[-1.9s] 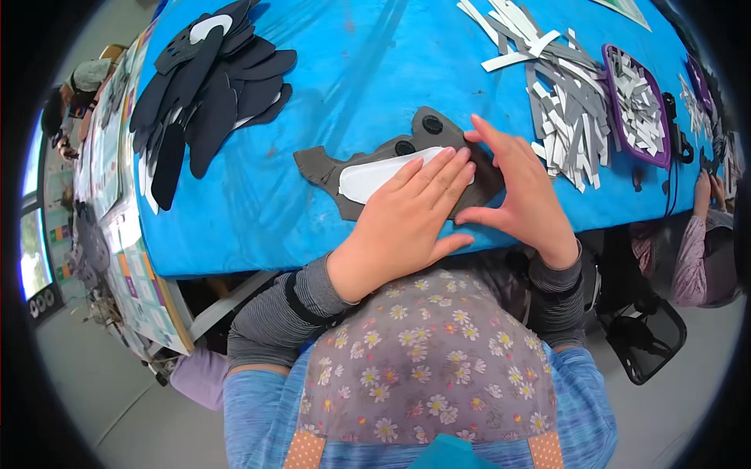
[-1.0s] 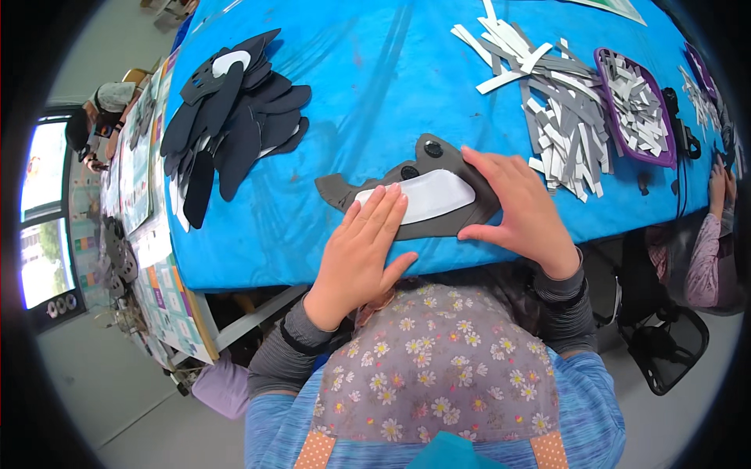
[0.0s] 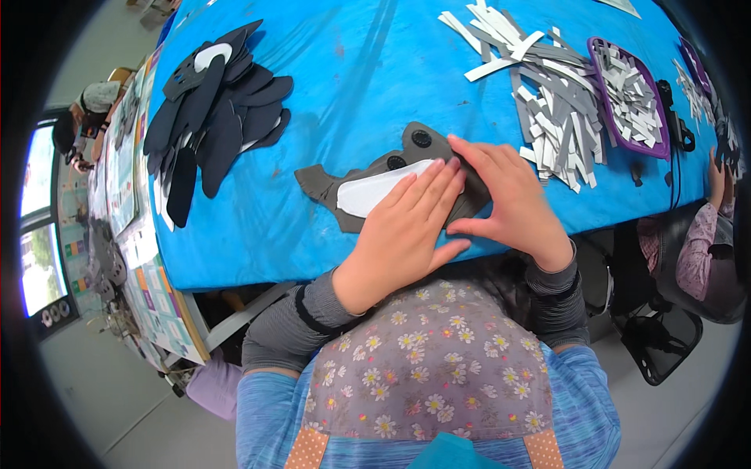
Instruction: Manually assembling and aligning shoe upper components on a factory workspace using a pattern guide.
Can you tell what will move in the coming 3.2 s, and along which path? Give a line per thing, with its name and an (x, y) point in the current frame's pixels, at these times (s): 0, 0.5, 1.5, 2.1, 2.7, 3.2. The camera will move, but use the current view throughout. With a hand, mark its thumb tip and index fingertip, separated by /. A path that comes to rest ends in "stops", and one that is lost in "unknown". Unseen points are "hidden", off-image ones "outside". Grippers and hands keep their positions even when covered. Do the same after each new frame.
dark shoe upper panel with white lining: (397, 185) (400, 190) (399, 185) (401, 182) (422, 228) (208, 189)
left hand: (463, 244)/(460, 178) (384, 243)/(367, 184) (432, 246)/(431, 177) (443, 265)/(462, 225) (416, 264)/(431, 198) (188, 241)/(197, 173)
right hand: (458, 221)/(454, 138) (459, 222)/(455, 138) (455, 223)/(452, 142) (490, 174)/(484, 151) (491, 167)/(484, 153) (496, 160)/(489, 151)

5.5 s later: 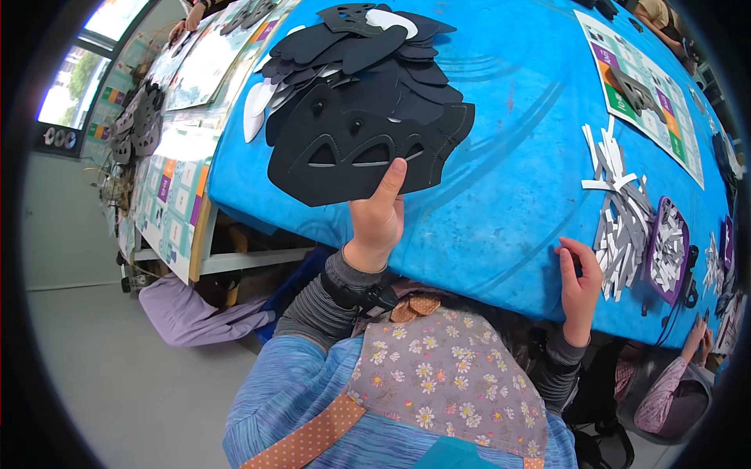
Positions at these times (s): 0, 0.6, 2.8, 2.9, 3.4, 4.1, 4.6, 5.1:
dark shoe upper panel with white lining: (366, 143) (371, 142) hidden (374, 145) (365, 145) (194, 245) (199, 324) (314, 314)
right hand: (565, 251)/(562, 241) (564, 251)/(563, 241) (565, 251)/(563, 242) (565, 251)/(563, 242) (571, 247)/(570, 237) (581, 241)/(579, 232) stops

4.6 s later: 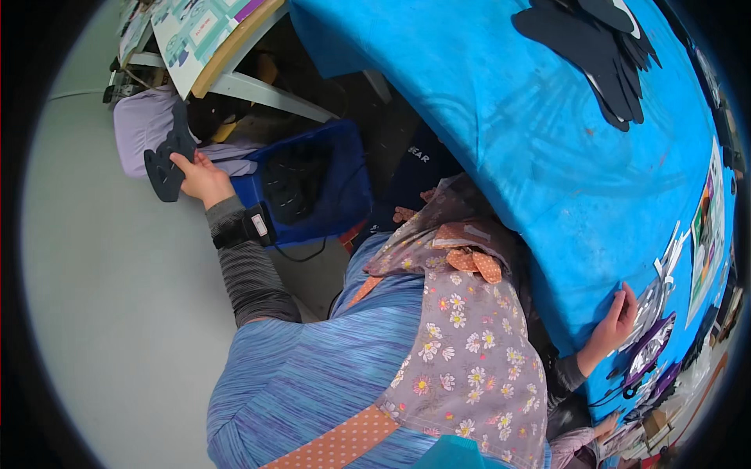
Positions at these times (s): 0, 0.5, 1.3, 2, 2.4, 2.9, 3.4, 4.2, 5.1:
dark shoe upper panel with white lining: (170, 158) (298, 186) hidden hidden hidden hidden hidden hidden hidden
dark shoe upper panel with three cutouts: (711, 225) (711, 225) (711, 225) (711, 225) (711, 225) (710, 235) hidden hidden (688, 218)
left hand: (175, 155)/(186, 149) (291, 208)/(294, 213) unknown
right hand: (621, 293)/(623, 285) (621, 296)/(624, 288) (609, 288)/(611, 283) (679, 251)/(682, 244) (681, 208)/(684, 210) (681, 217)/(685, 220) (718, 202)/(724, 194) (673, 269)/(683, 288) (651, 332)/(653, 337)

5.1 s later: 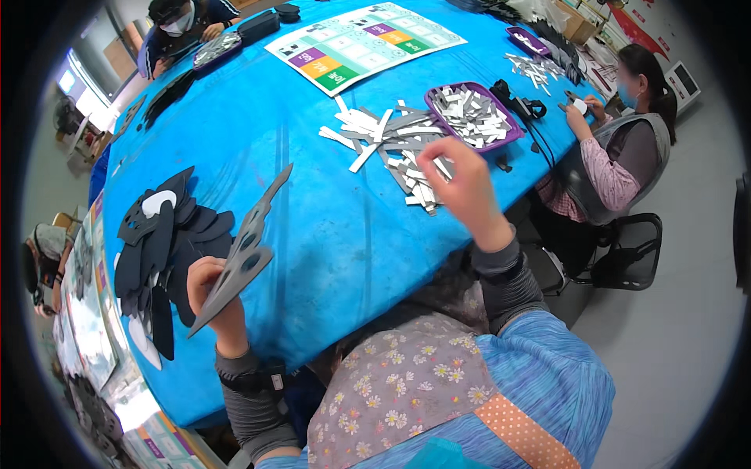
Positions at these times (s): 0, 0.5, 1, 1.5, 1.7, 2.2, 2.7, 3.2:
dark shoe upper panel with three cutouts: (243, 254) (233, 249) (235, 246) (224, 249) (224, 251) (189, 296) (197, 246) (252, 250)
left hand: (231, 264)/(222, 265) (229, 258)/(219, 262) (226, 258)/(216, 260) (227, 259)/(217, 258) (243, 252)/(231, 252) (255, 254)/(244, 253) (227, 250)/(215, 240) (260, 280)/(256, 269)
right hand: (424, 166)/(430, 160) (465, 183)/(472, 179) (494, 167)/(501, 164) (491, 144)/(499, 146) (484, 133)/(495, 128) (493, 114)/(496, 114) (358, 262)/(368, 259) (359, 263)/(366, 249)

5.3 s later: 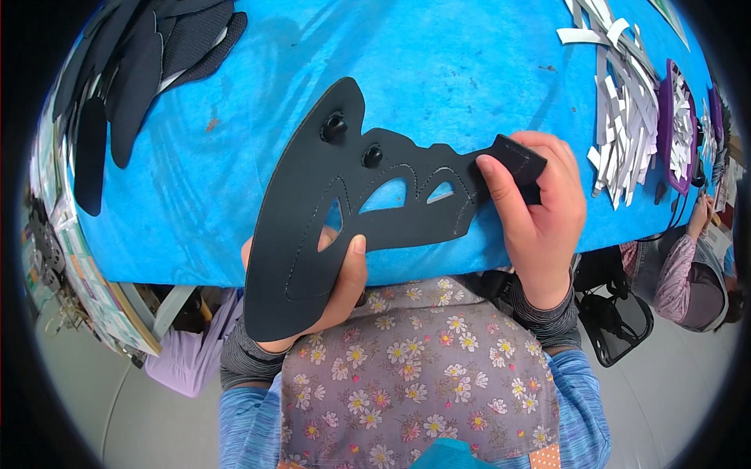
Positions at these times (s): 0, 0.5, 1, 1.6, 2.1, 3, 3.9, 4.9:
dark shoe upper panel with three cutouts: (370, 193) (370, 193) (378, 190) (368, 205) (410, 211) (229, 89) (190, 87) (465, 184)
long gray reinforcement strip: hidden hidden hidden hidden hidden hidden (391, 177) (485, 176)
left hand: (353, 236)/(348, 241) (350, 236)/(346, 240) (348, 224)/(340, 224) (339, 305)/(330, 246) (348, 295)/(334, 253) (168, 197)/(168, 174) (151, 204)/(150, 164) (366, 249)/(366, 243)
right hand: (483, 167)/(502, 156) (483, 165)/(502, 157) (479, 161)/(505, 159) (472, 268)/(470, 226) (556, 252)/(537, 204) (598, 67)/(601, 44) (411, 235)/(412, 171) (547, 199)/(534, 179)

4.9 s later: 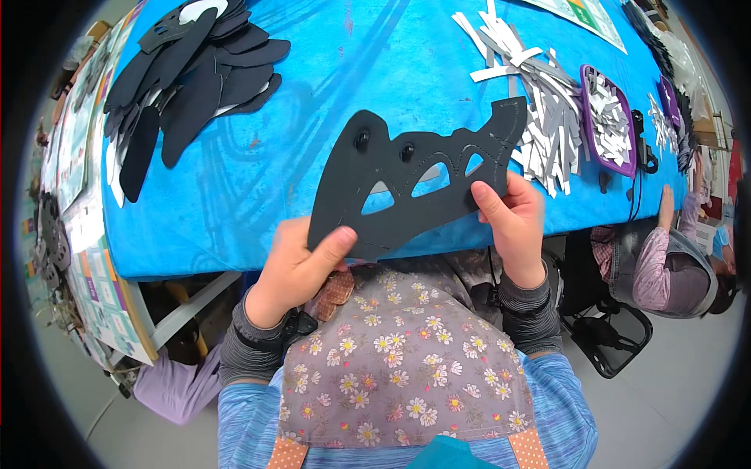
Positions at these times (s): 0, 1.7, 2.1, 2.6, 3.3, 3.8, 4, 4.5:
left hand: (352, 229)/(353, 232) (346, 209)/(311, 235) (360, 215)/(345, 223) (356, 215)/(339, 222) (354, 217)/(346, 218) (356, 218)/(350, 227) (355, 218)/(347, 234) (351, 222)/(349, 249)
right hand: (477, 184)/(470, 177) (464, 178)/(478, 184) (465, 182)/(479, 184) (464, 184)/(480, 186) (470, 178)/(485, 181) (424, 230)/(393, 197) (420, 226)/(396, 198) (421, 233)/(401, 205)

